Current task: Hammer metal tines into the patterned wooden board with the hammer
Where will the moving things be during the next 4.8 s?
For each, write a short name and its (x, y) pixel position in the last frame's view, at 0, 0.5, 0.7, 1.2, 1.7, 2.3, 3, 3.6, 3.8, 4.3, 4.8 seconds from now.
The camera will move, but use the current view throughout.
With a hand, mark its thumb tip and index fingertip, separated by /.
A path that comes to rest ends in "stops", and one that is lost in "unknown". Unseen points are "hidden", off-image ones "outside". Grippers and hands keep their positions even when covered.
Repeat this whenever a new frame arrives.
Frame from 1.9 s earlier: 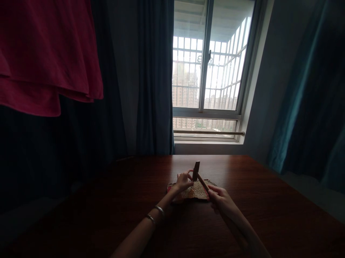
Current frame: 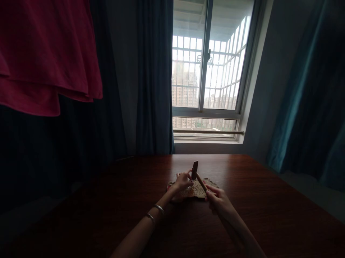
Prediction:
wooden-handled hammer: (204, 186) (206, 187) (205, 186) (204, 186) (201, 186) (202, 186) (198, 188) (197, 186) (195, 187) stops
left hand: (195, 184)/(195, 171) (179, 185)/(182, 178) (181, 191)/(182, 177) (187, 194)/(183, 179) unknown
right hand: (205, 190)/(203, 184) (208, 190)/(204, 184) (206, 189)/(204, 183) (204, 189)/(202, 182) (203, 189)/(200, 183) (203, 189)/(201, 182) (200, 190)/(198, 184) (197, 190)/(195, 183) (195, 190)/(193, 184) (192, 191)/(190, 185) (194, 188)/(191, 182)

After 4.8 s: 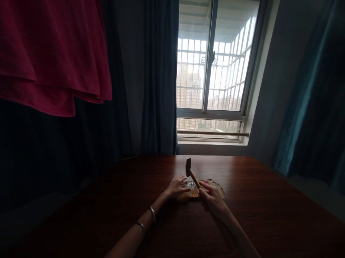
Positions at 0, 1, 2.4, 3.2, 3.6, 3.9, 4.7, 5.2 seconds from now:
wooden-handled hammer: (198, 185) (197, 186) (211, 186) (209, 187) stops
left hand: (190, 190)/(188, 179) (189, 184)/(189, 185) (199, 183)/(197, 180) stops
right hand: (198, 188)/(195, 181) (197, 189)/(195, 183) (212, 189)/(210, 182) (209, 189)/(207, 183) stops

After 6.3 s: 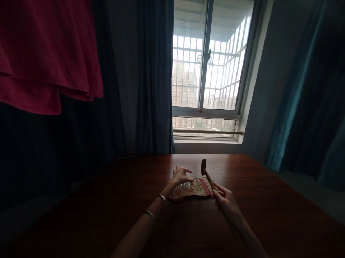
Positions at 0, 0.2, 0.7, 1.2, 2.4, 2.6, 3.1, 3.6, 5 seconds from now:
wooden-handled hammer: (212, 186) (226, 190) (235, 196) (234, 198) (236, 203) stops
left hand: (195, 181)/(192, 173) (187, 177)/(184, 165) (182, 203)/(180, 179) (182, 201)/(181, 181) (183, 198)/(182, 182) (185, 199)/(182, 182) (183, 192)/(181, 186) (183, 191)/(182, 187) (180, 192)/(177, 179)
right hand: (213, 189)/(212, 182) (225, 193)/(224, 187) (237, 201)/(234, 196) (236, 202)/(233, 198) (198, 194)/(198, 183) (194, 197)/(197, 183) (196, 192)/(196, 184) (197, 192)/(196, 184) (217, 184)/(217, 180)

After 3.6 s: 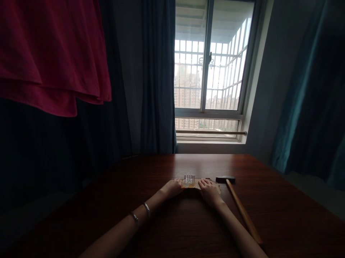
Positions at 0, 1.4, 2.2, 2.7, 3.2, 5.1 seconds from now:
wooden-handled hammer: (236, 200) (236, 200) (234, 194) (197, 184) (154, 199) (119, 203)
left hand: (185, 188)/(184, 185) (182, 189)/(179, 177) (176, 178)/(179, 179) (212, 219)/(210, 205) (163, 210)/(160, 215) (120, 210)/(114, 218)
right hand: (198, 189)/(198, 182) (218, 182)/(218, 178) (230, 187)/(232, 191) (192, 183)/(196, 184) (203, 196)/(204, 177) unknown

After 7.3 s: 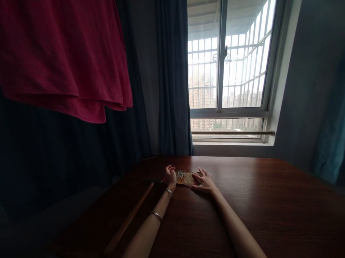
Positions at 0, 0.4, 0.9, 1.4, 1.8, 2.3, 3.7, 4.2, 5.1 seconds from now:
left hand: (172, 171)/(172, 166) (175, 175)/(173, 167) (176, 174)/(177, 171) (176, 173)/(177, 172) (177, 173)/(178, 172) (180, 179)/(179, 180) (177, 172)/(178, 173) unknown
right hand: (193, 188)/(194, 174) (194, 184)/(196, 173) (195, 183)/(197, 173) (195, 182)/(197, 174) (195, 182)/(197, 173) (195, 182)/(197, 173) (196, 182)/(197, 174) (196, 182)/(197, 174) (197, 176)/(197, 176)

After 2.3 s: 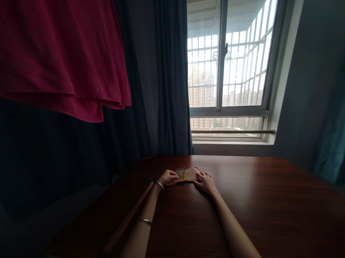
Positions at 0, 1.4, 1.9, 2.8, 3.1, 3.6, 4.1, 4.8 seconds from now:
left hand: (180, 178)/(179, 179) (176, 171)/(177, 172) unknown
right hand: (195, 181)/(196, 173) (195, 182)/(196, 173) (195, 182)/(197, 173) (196, 175)/(197, 176) (189, 172)/(187, 170) (186, 171)/(184, 172) (186, 176)/(186, 176) unknown

